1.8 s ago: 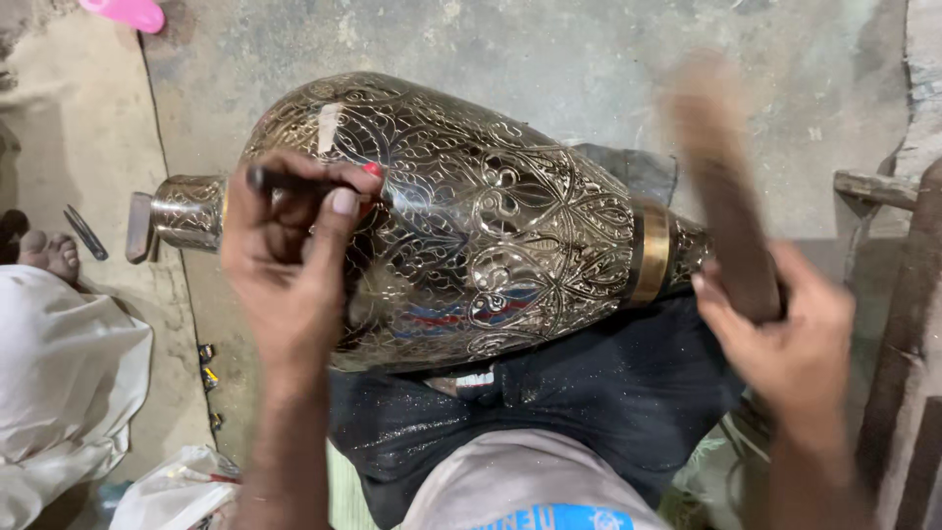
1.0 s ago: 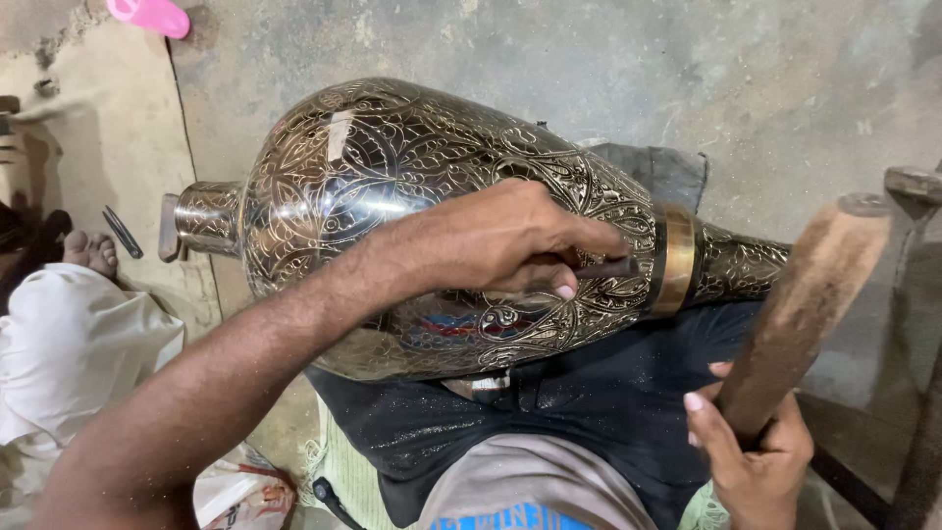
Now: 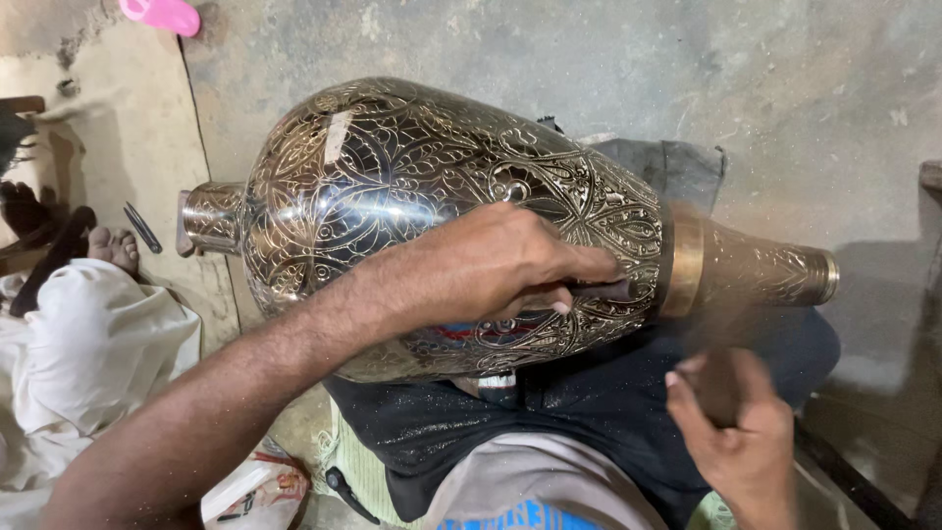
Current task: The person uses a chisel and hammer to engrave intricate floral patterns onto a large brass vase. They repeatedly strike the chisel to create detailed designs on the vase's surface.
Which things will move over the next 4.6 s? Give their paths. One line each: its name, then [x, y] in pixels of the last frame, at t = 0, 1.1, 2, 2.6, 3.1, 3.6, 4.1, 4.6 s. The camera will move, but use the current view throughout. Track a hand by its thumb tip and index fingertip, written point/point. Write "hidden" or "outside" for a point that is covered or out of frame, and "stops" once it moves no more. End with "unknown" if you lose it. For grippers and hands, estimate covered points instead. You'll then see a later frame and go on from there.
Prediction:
steel engraving chisel: [592, 290] [587, 293] [582, 287] [576, 287] [578, 287] [582, 279] [572, 288] [572, 287]
wooden mallet stick: [715, 317] [669, 310] [763, 328] [856, 280] [806, 298] [834, 293] [655, 305] [685, 296]
left hand: [569, 303]/[619, 275] [570, 310]/[608, 277] [562, 307]/[599, 276] [566, 302]/[604, 270] [566, 308]/[604, 268] [565, 304]/[596, 270] stops
right hand: [668, 383]/[686, 368] [675, 367]/[695, 368] [672, 372]/[692, 359] [726, 368]/[737, 372] [687, 362]/[700, 354] [679, 361]/[696, 361] [669, 364]/[683, 355] [686, 356]/[703, 354]

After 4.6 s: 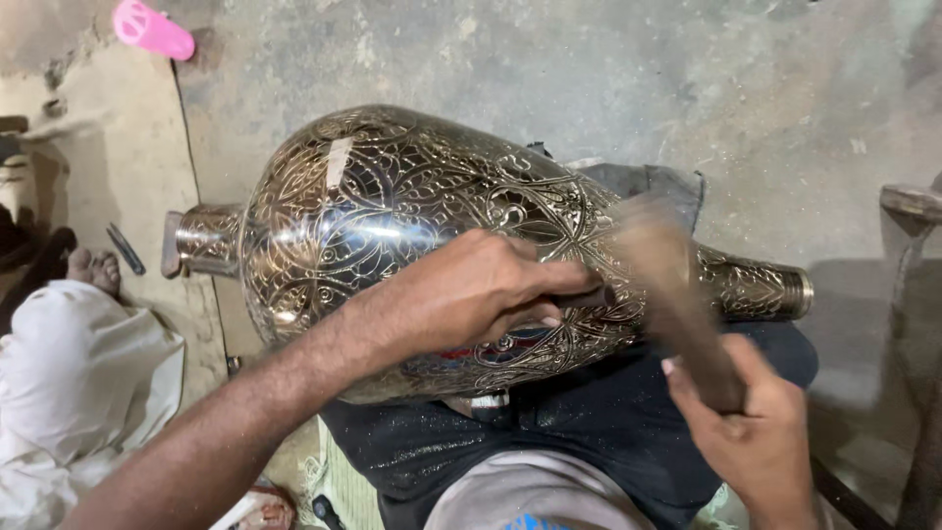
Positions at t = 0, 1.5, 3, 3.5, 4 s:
steel engraving chisel: [574, 299] [570, 282] [557, 291] stops
wooden mallet stick: [680, 306] [826, 295] [649, 292] [810, 261] [792, 287]
left hand: [563, 319]/[595, 284] [560, 309]/[580, 277] [558, 304]/[580, 272] [556, 306]/[580, 268] [549, 307]/[565, 269]
right hand: [681, 365]/[697, 362] [679, 358]/[691, 359] [672, 352]/[687, 341] [704, 338]/[725, 335] [693, 322]/[714, 317]

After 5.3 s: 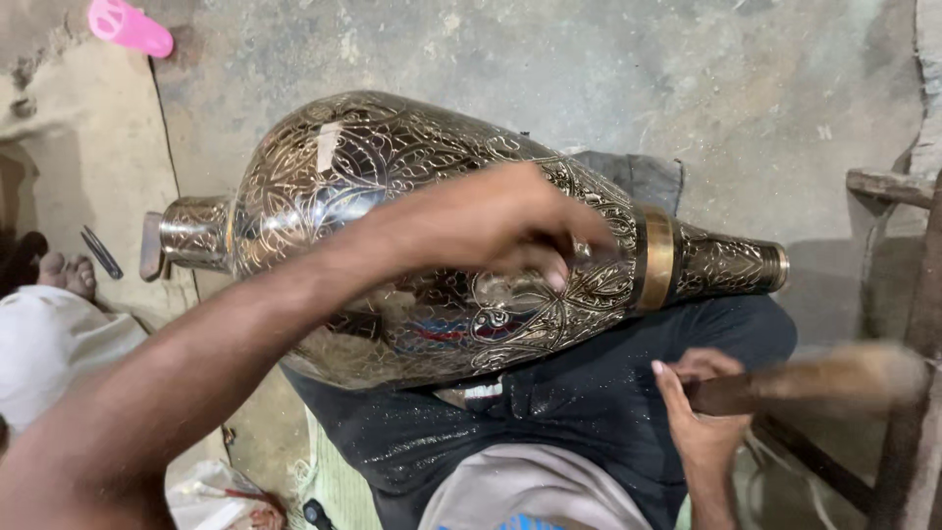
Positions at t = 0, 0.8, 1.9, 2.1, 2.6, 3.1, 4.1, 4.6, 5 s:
steel engraving chisel: [574, 253] [590, 317] [585, 300] [574, 276] [578, 273] [576, 279] [546, 242] [542, 247] [540, 245]
wooden mallet stick: [802, 383] [659, 344] [646, 330] [688, 314] [767, 307] [683, 296] [685, 229] [718, 213] [633, 199]
left hand: [574, 271]/[608, 242] [566, 298]/[610, 309] [571, 293]/[588, 292] [564, 290]/[604, 265] [558, 286]/[601, 255] [551, 291]/[596, 265] [533, 267]/[563, 227] [529, 274]/[556, 233] [526, 267]/[548, 232]
right hand: [667, 366]/[695, 368] [606, 371]/[624, 376] [603, 364]/[618, 371] [621, 370]/[641, 363] [636, 363]/[654, 363] [620, 339]/[642, 336] [659, 311]/[674, 293] [620, 307]/[643, 286] [635, 302]/[652, 285]

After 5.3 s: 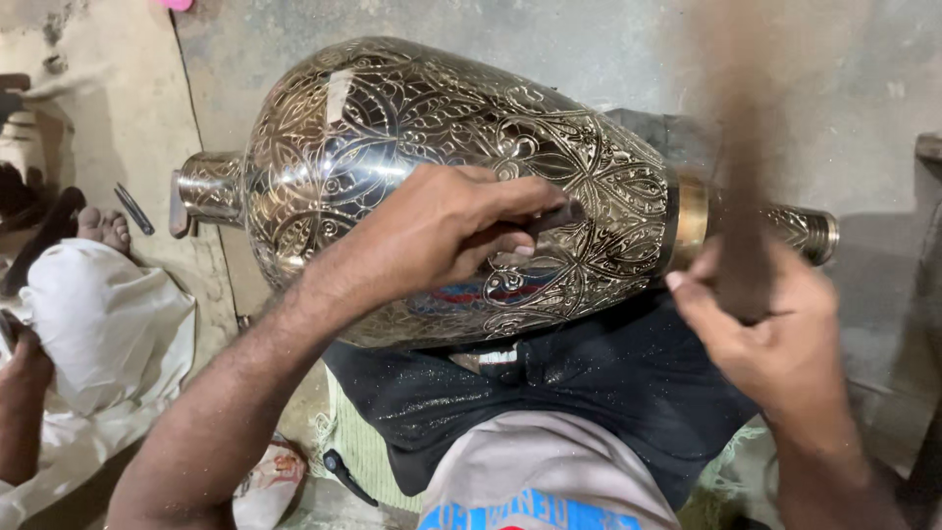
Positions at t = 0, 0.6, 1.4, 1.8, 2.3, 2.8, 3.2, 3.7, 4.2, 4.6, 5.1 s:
large engraved brass vase: [459, 194] [459, 194] [372, 259] [366, 237] [338, 250] [355, 236] [381, 238] [391, 230] [423, 324] stops
steel engraving chisel: [548, 219] [72, 242] hidden hidden hidden hidden hidden hidden [215, 320] [259, 355] [432, 327]
wooden mallet stick: [740, 169] [614, 410] [553, 437] [553, 437] [553, 437] [553, 437] [553, 437] [553, 437] [538, 412] [576, 417] [628, 364]
left hand: [540, 239]/[561, 200] [87, 215]/[55, 220] [127, 211]/[174, 155] [136, 202]/[179, 155] [134, 208]/[173, 141] [163, 201]/[191, 133] [158, 205]/[184, 141] [189, 179]/[209, 144] [254, 307]/[232, 299] [290, 363]/[266, 335] [450, 323]/[433, 314]
right hand: [672, 278]/[697, 262] [682, 453]/[664, 408] [901, 195]/[878, 236] [878, 196]/[875, 221] [905, 183]/[872, 171] [894, 182]/[830, 173] [899, 162]/[833, 173] [897, 181]/[903, 161] [557, 445]/[569, 391] [618, 464]/[597, 415] [644, 436]/[678, 399]

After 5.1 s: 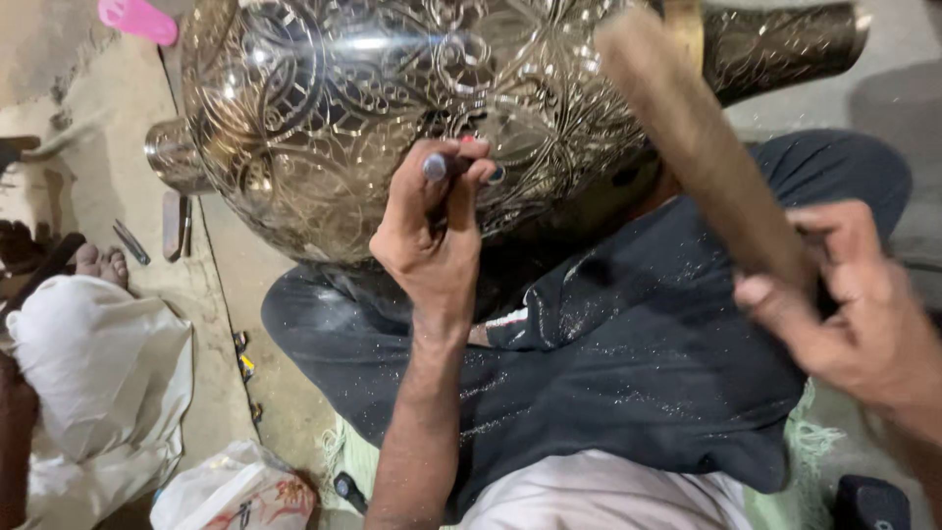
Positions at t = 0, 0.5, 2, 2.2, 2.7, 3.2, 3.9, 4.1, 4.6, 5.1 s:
steel engraving chisel: [447, 165] [443, 179] [456, 168] [478, 174] hidden hidden hidden hidden hidden hidden
wooden mallet stick: [706, 162] [675, 142] [696, 167] [715, 171] [532, 212] [489, 222] [483, 222] [486, 196] [560, 205] [514, 209]
left hand: [469, 163]/[445, 138] [461, 174]/[439, 153] [480, 169]/[460, 137] [497, 166]/[477, 136] [486, 189]/[451, 168] [464, 176]/[448, 154] [455, 195]/[448, 184] [458, 208]/[449, 215] [467, 194]/[461, 192] [460, 222]/[478, 209]
right hand: [748, 296]/[784, 235] [731, 228]/[752, 173] [704, 210]/[718, 157] [722, 206]/[742, 151] [688, 272]/[681, 228] [690, 261]/[693, 230] [666, 257]/[681, 236] [663, 262]/[676, 234] [681, 251]/[685, 214] [696, 219]/[685, 200]

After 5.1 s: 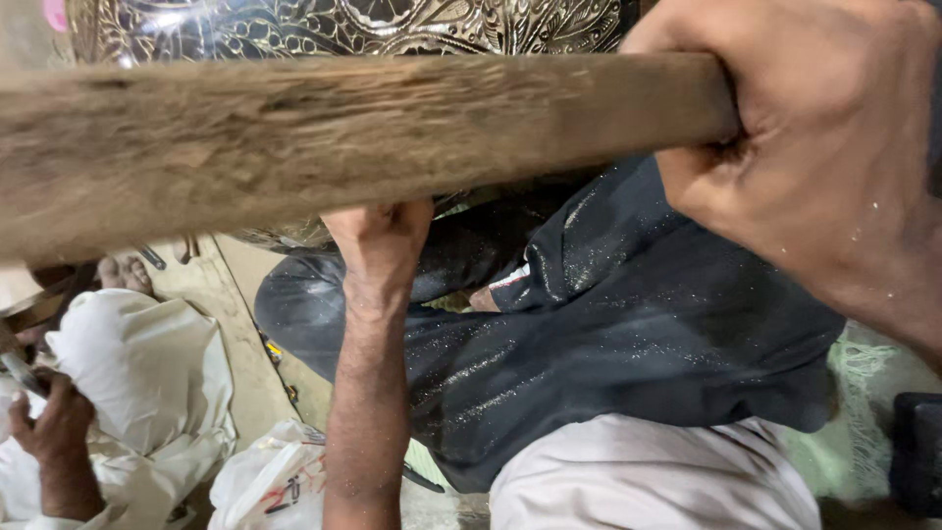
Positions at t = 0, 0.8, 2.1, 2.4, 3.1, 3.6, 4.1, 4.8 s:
steel engraving chisel: hidden [419, 120] [86, 40] outside outside outside outside outside
wooden mallet stick: [375, 135] [555, 38] outside outside [792, 18] [653, 48] [840, 23] [724, 73]
left hand: [406, 174]/[417, 154] [435, 126]/[428, 103] [170, 67]/outside [344, 36]/outside [495, 24]/outside [491, 30]/outside [486, 36]/outside [487, 36]/outside
right hand: [658, 106]/[634, 81] [708, 104]/[706, 35] [835, 124]/[869, 142] [849, 127]/[828, 133] [697, 206]/[729, 151] [705, 176]/[722, 139] [700, 136]/[732, 128] [681, 169]/[711, 149]

